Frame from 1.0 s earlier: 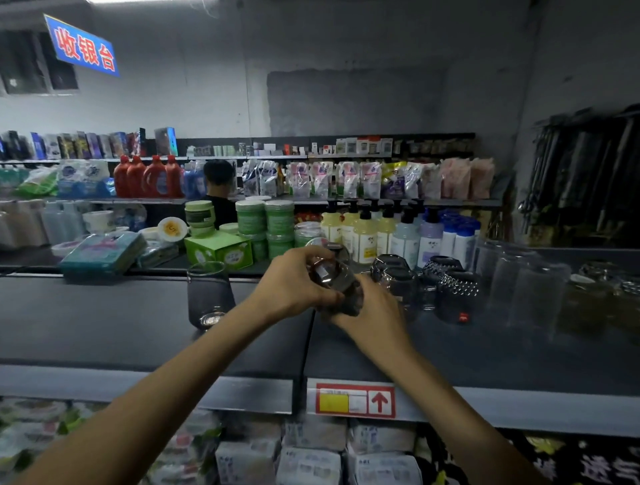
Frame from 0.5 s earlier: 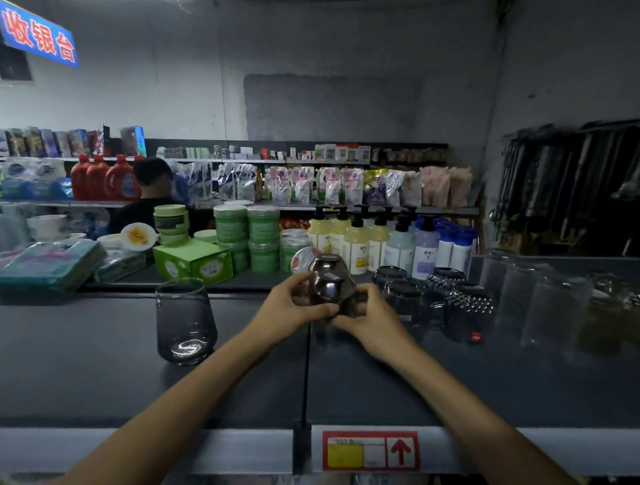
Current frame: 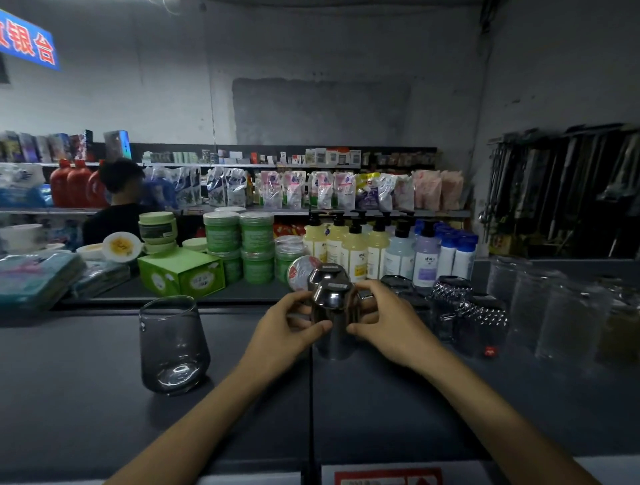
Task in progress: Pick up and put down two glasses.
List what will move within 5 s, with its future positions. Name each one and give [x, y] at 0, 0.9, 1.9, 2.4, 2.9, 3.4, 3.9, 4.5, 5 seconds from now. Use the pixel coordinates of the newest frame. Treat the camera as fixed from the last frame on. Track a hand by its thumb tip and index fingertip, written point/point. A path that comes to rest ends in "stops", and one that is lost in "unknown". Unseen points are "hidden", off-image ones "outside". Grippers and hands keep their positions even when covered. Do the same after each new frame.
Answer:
smoky gray glass tumbler: [333, 315] [331, 318] [331, 321] [316, 327] [335, 312] stops
smoky gray glass tumbler: [174, 346] [174, 346] [174, 346] [174, 346] [177, 349] [215, 331] [323, 360] [345, 362] [348, 364]
left hand: [328, 325]/[316, 294] [326, 323]/[311, 294] [325, 325]/[314, 295] [290, 340]/[283, 307] [178, 329]/[164, 326] [175, 333]/[171, 346] [275, 404]/[249, 316] [353, 412]/[331, 355] [340, 384]/[328, 327]
right hand: [348, 329]/[349, 287] [345, 306]/[350, 279] [338, 313]/[345, 277] [322, 301]/[317, 285] [156, 379]/[201, 332] [207, 375]/[240, 317] [319, 425]/[332, 293] [366, 398]/[350, 314] [360, 376]/[374, 329]

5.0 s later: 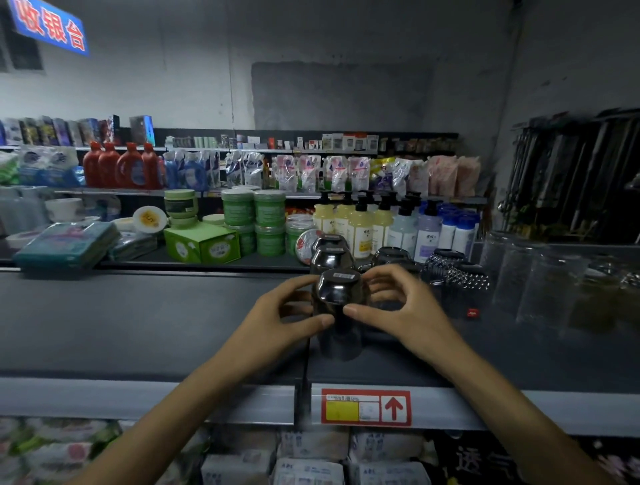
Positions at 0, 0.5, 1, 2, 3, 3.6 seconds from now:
left hand: [330, 322]/[323, 279] [329, 309]/[316, 280] [331, 306]/[319, 272] [322, 260]/[319, 255] [331, 298]/[321, 269] [326, 298]/[317, 277]
right hand: [347, 315]/[362, 281] [358, 300]/[358, 273] [357, 298]/[359, 269] [344, 261]/[346, 245] [343, 290]/[349, 263] [341, 293]/[351, 267]

